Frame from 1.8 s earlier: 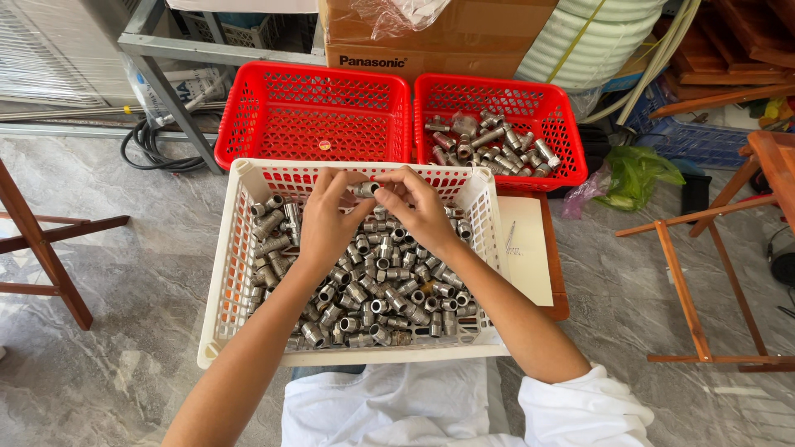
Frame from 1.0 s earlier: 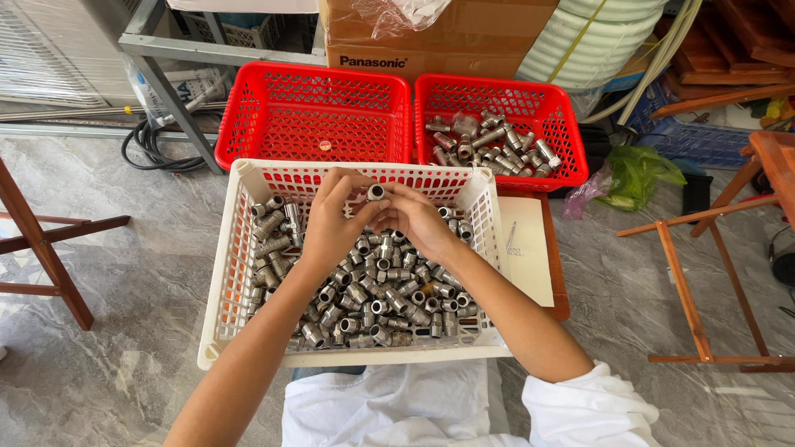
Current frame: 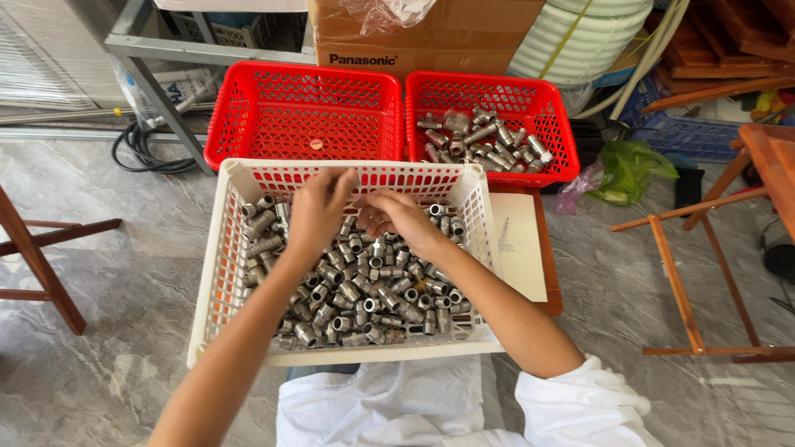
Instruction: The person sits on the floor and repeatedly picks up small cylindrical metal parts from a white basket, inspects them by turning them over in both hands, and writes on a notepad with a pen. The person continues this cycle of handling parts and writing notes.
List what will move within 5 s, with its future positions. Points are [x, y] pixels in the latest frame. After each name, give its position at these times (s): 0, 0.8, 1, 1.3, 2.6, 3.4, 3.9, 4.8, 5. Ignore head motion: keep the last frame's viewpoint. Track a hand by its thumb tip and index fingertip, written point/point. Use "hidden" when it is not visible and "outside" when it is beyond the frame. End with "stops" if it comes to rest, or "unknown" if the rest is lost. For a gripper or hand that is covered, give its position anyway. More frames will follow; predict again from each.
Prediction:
small silver metal fitting: [353, 181] [334, 149] [337, 150] stops
threaded silver metal fitting: hidden hidden hidden hidden hidden hidden hidden [384, 244] [405, 218]
blue and clear pen: [503, 231] [503, 231] [504, 242] [506, 261] [538, 203] [519, 212] [506, 218] stops
left hand: [359, 175]/[357, 181] [327, 140]/[322, 137] [354, 156]/[351, 143] [471, 285]/[478, 272] [518, 334]/[535, 304] [528, 402]/[534, 365] outside/[475, 405] [374, 290]/[374, 245] [405, 233]/[410, 208]
right hand: [367, 198]/[353, 208] [391, 181]/[385, 182] [468, 162]/[464, 158] [501, 243]/[508, 225] [508, 196]/[509, 206] [508, 194]/[506, 182] [411, 248]/[373, 245] [394, 254]/[393, 236] [414, 212]/[416, 209]

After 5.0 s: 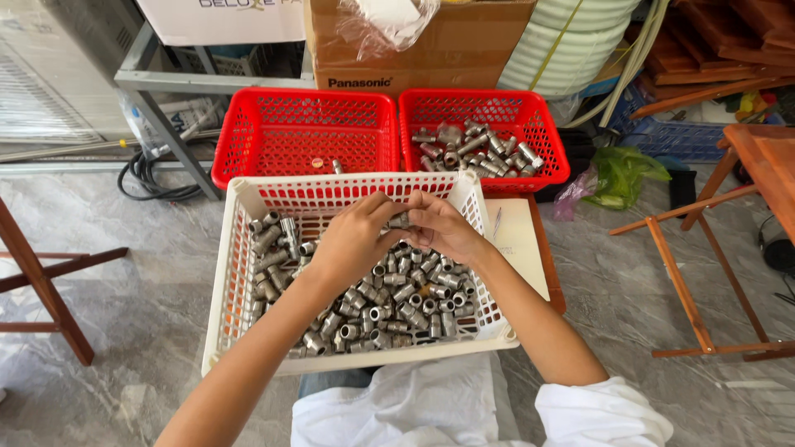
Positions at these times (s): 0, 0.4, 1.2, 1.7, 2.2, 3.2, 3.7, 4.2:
threaded silver metal fitting: [399, 221] [408, 220] [413, 233] [405, 225] stops
left hand: [399, 235]/[402, 210] [409, 231]/[409, 211] [414, 241]/[414, 222] [406, 232]/[408, 214] [397, 230]/[399, 211] [398, 229]/[400, 209] [407, 231]/[401, 207] [408, 229]/[405, 208]
right hand: [407, 215]/[409, 213] [418, 185]/[401, 207] [413, 196]/[400, 211] [424, 193]/[409, 206] [435, 189]/[419, 202] [437, 194]/[421, 201] [437, 195]/[423, 200] [432, 199]/[413, 201]

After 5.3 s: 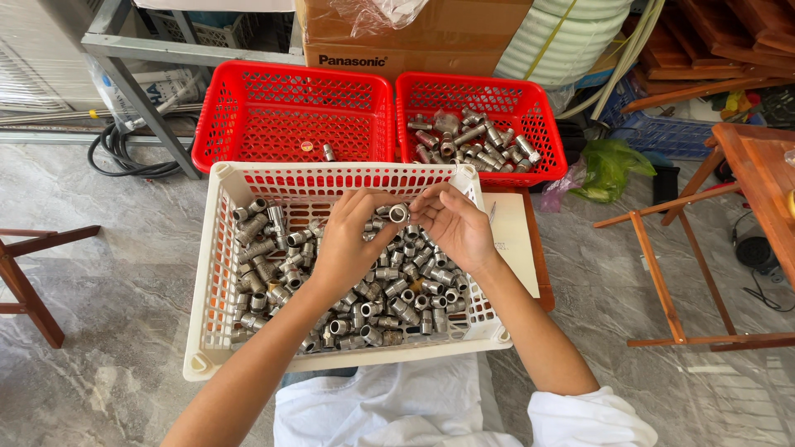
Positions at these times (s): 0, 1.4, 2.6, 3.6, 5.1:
threaded silver metal fitting: [397, 214] [398, 227] [407, 235] [342, 195] hidden
left hand: [397, 224]/[398, 204] [397, 210]/[408, 235] [408, 252]/[410, 228] [365, 188]/[355, 184] [418, 301]/[422, 291]
right hand: [445, 195]/[427, 195] [399, 222]/[387, 213] [407, 208]/[391, 215] [376, 236]/[367, 252] [436, 199]/[429, 199]

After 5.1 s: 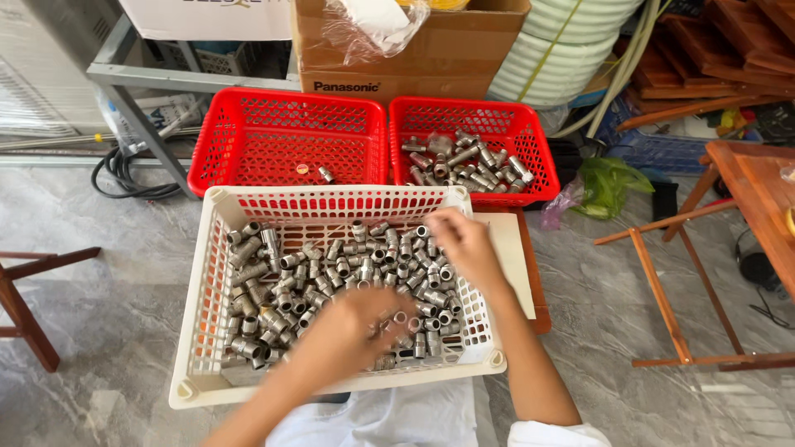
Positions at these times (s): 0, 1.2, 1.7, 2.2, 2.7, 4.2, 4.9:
threaded silver metal fitting: hidden hidden hidden hidden hidden [340, 329] [379, 238]
blue and clear pen: hidden [561, 260] [526, 226] [509, 225] [499, 240] [483, 237] [483, 237]
left hand: [411, 326]/[415, 316] [524, 382]/[529, 338] [506, 360]/[523, 334] [505, 365]/[521, 338] [515, 371]/[522, 334] [347, 368]/[330, 336] [379, 247]/[381, 227]
right hand: [431, 222]/[424, 221] [544, 252]/[539, 265] [495, 223]/[501, 231] [483, 220]/[490, 230] [489, 224]/[488, 223] [339, 341]/[336, 320] [391, 235]/[379, 227]

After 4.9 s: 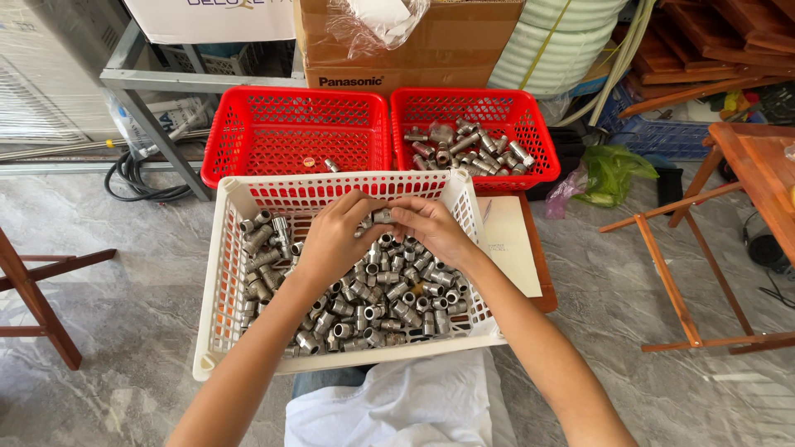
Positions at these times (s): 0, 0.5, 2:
threaded silver metal fitting: [384, 216] [385, 232] [386, 239]
left hand: [383, 225]/[385, 205] [386, 240]/[385, 222] [382, 243]/[386, 228]

